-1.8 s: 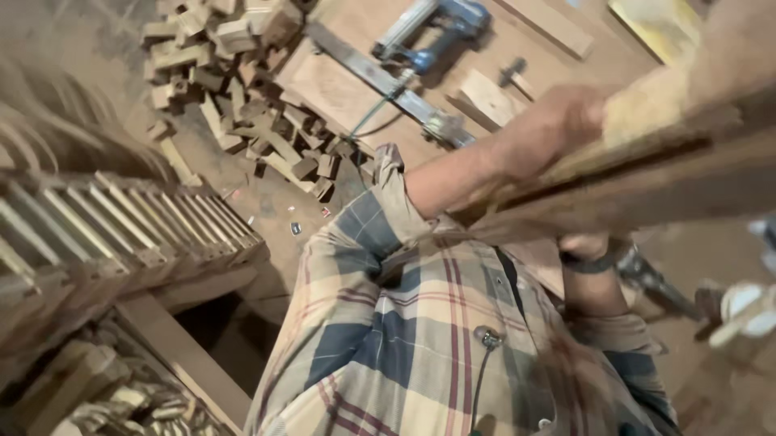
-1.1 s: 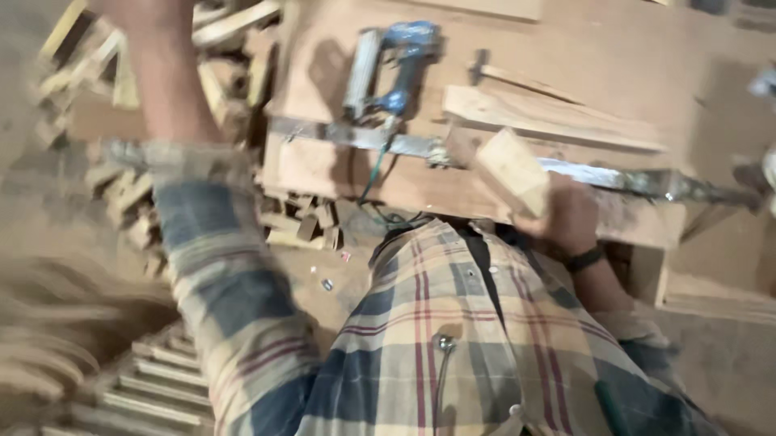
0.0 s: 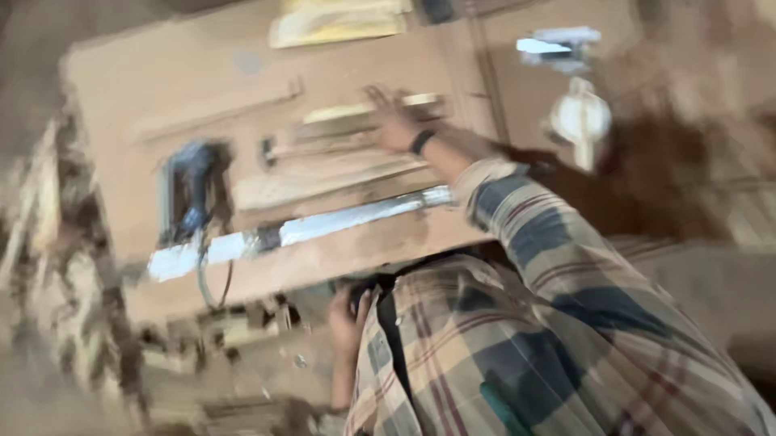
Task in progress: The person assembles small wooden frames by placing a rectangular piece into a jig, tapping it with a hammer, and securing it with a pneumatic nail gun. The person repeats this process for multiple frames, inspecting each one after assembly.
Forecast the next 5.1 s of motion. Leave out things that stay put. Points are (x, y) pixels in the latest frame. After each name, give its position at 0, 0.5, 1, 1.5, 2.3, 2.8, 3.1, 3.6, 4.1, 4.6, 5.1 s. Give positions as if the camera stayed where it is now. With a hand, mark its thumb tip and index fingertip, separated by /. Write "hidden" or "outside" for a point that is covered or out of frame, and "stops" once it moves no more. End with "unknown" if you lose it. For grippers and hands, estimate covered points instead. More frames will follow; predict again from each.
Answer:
grooved wooden block: hidden hidden hidden (349, 256) (355, 251) (362, 247) (360, 244) (360, 244) (363, 245) (362, 251) (332, 262)
flat wooden glue stick: (583, 127) (583, 127) (583, 127) (583, 127) (583, 127) (583, 127) (604, 108) (586, 125) (594, 147) (474, 272) (356, 319)
left hand: (367, 293)/(363, 284) (431, 247)/(430, 238) (411, 261)/(410, 248) (371, 282)/(348, 244) (365, 279)/(352, 239) (371, 271)/(360, 229) (361, 276)/(359, 229) (362, 275)/(360, 229) (365, 272)/(358, 228) (346, 274)/(349, 216) (306, 234)/(309, 211)

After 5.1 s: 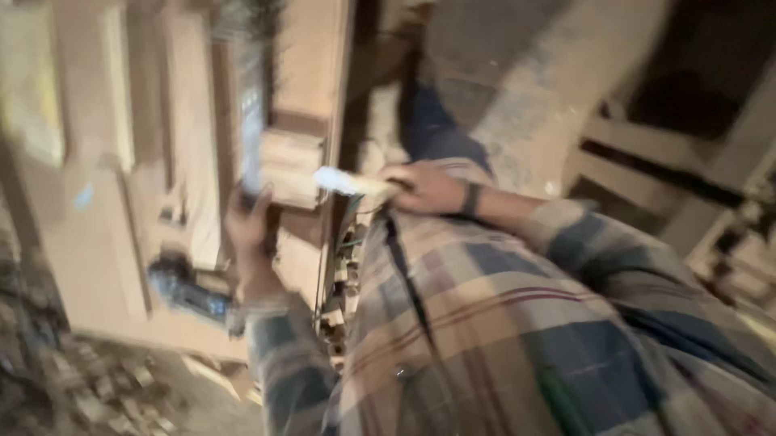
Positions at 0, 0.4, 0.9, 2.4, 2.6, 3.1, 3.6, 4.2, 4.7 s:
flat wooden glue stick: (358, 184) (335, 194) (318, 177) (336, 133) (337, 129) (339, 143) (339, 151) (332, 152) (343, 161)
left hand: (267, 191)/(248, 178) (267, 166)/(243, 155) (281, 160)/(247, 150) (289, 154)/(256, 147) (291, 141)/(256, 139) (296, 148)/(257, 138) (293, 153)/(252, 144) (290, 156)/(257, 155) (284, 157)/(251, 153)
right hand: (390, 196)/(378, 182) (365, 199)/(347, 191) (359, 187)/(335, 169) (371, 142)/(347, 123) (370, 136)/(345, 120) (381, 148)/(352, 138) (380, 159)/(361, 141) (368, 153)/(355, 141) (365, 158)/(351, 146)

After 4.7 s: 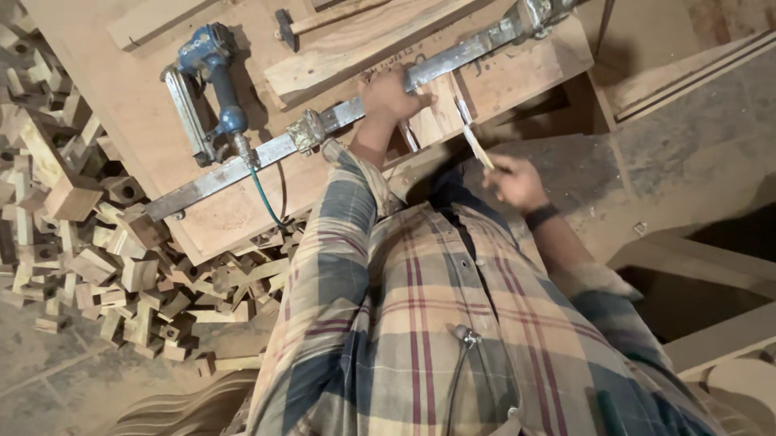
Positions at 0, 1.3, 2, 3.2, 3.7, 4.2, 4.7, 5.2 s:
grooved wooden block: (422, 122) (423, 121) (424, 121) (395, 165) (405, 166) (415, 153) (406, 117) (399, 103)
flat wooden glue stick: (480, 150) (481, 136) (475, 131) outside outside stops
yellow wooden plank: hidden hidden hidden hidden outside outside outside (482, 88)
left hand: (435, 101)/(407, 70) (438, 95)/(408, 67) (435, 95)/(407, 69) (400, 153)/(373, 114) (410, 155)/(387, 118) (423, 142)/(401, 106) (388, 97)/(374, 77) (424, 153)/(401, 136)
right hand: (484, 166)/(479, 149) (490, 170)/(490, 143) (482, 153)/(476, 136) outside outside unknown

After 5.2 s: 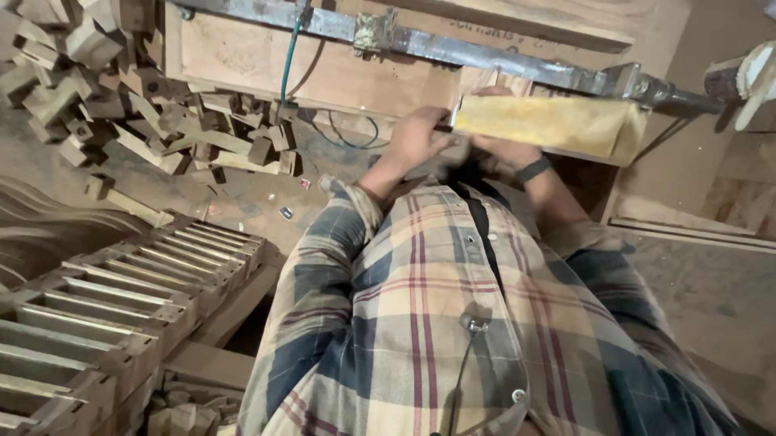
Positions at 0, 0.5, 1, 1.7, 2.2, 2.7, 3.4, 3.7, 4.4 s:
grooved wooden block: (475, 82) (469, 81) (467, 82) (467, 82) (465, 93) stops
grooved wooden block: (514, 85) (514, 85) (514, 85) (514, 85) hidden hidden hidden hidden (497, 115)
yellow wooden plank: (546, 125) (516, 86) (514, 99) (477, 118) (508, 128) (479, 101) (475, 101) (469, 100) (468, 111)
left hand: (455, 142)/(447, 114) (457, 124)/(451, 113) (526, 141)/(513, 73) (550, 157)/(556, 129) (516, 152)/(512, 95) (462, 164)/(456, 115) (478, 153)/(461, 94) (462, 163)/(455, 117) (447, 140)/(449, 92)
right hand: (470, 134)/(475, 96) (450, 126)/(463, 83) (506, 83)/(520, 15) (511, 160)/(511, 151) (498, 108)/(495, 98) (468, 90)/(473, 74) (466, 83)/(470, 69) (463, 81)/(468, 65) (506, 141)/(531, 102)

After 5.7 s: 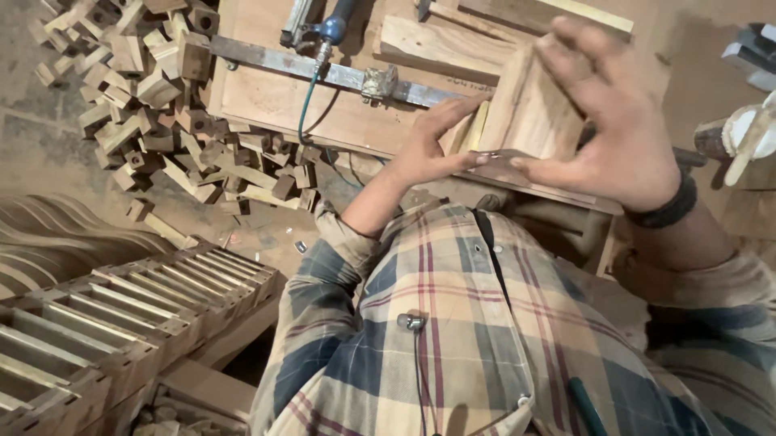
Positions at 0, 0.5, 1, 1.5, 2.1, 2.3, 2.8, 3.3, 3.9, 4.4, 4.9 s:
grooved wooden block: (536, 107) (535, 97) (529, 103) (533, 104) (547, 115) (556, 90) (559, 93) (566, 99) (581, 103) (565, 106) (513, 133)
yellow wooden plank: (477, 128) (482, 129) (483, 132) (488, 124) (494, 121) (501, 125) (504, 126) (495, 136) (493, 137) (492, 139) (485, 135)
left hand: (480, 161)/(484, 95) (488, 161)/(488, 100) (489, 163)/(489, 98) (492, 155)/(490, 90) (500, 151)/(494, 87) (502, 155)/(498, 92) (504, 154)/(500, 92) (499, 162)/(499, 106) (510, 162)/(509, 116) (517, 170)/(510, 47) (493, 172)/(535, 73)
right hand: (527, 162)/(546, 53) (520, 161)/(513, 60) (506, 151)/(503, 53) (520, 152)/(510, 60) (520, 149)/(511, 93) (532, 159)/(520, 99) (548, 149)/(534, 97) (515, 113)/(487, 64) (484, 174)/(476, 102) (608, 34)/(602, 16) (510, 42)/(519, 42)

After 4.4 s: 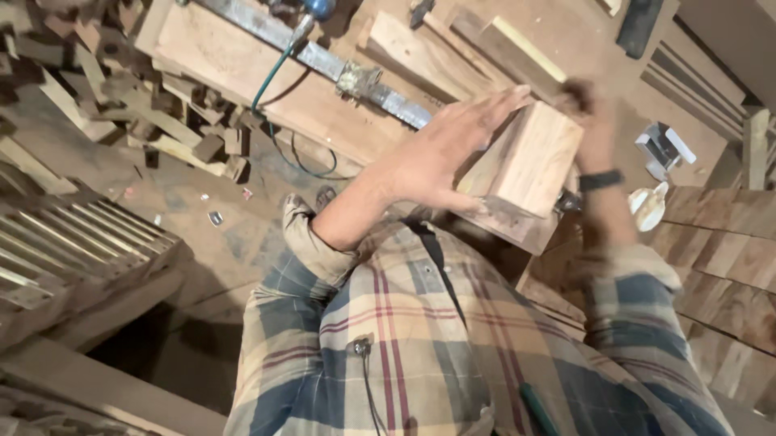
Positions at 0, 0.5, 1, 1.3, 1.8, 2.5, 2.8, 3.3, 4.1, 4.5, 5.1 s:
grooved wooden block: hidden hidden hidden hidden hidden hidden hidden hidden (403, 152) (387, 140) (349, 150)
grooved wooden block: (533, 160) (509, 164) (516, 152) (520, 150) (540, 144) (546, 146) (537, 137) (532, 148) (562, 202) (547, 232) (480, 222)
yellow wooden plank: (470, 176) (466, 172) (462, 168) (464, 164) (473, 166) (469, 168) (468, 160) (470, 163) (471, 197) (467, 206) (423, 185)
small hammer with wooden handle: (461, 46) (463, 45) (460, 22) (686, 57) (682, 114) (676, 211) (578, 216) (577, 217) (557, 279) (540, 284) (538, 265)
left hand: (485, 209)/(510, 97) (464, 207)/(528, 130) (478, 207)/(526, 114) (462, 206)/(497, 95) (462, 198)/(492, 156) (461, 193)/(496, 149) (462, 193)/(494, 149) (460, 194)/(492, 147) (437, 198)/(431, 172) (425, 193)/(432, 170) (371, 174)/(378, 160)
right hand: (572, 100)/(570, 83) (484, 75)/(491, 77) (473, 41)/(486, 54) (623, 117)/(627, 90) (644, 259)/(625, 225) (656, 261)/(651, 221) (617, 267)/(617, 229) (600, 263)/(604, 226) (527, 300)/(555, 270) (507, 300)/(527, 277) (495, 296)/(514, 273)

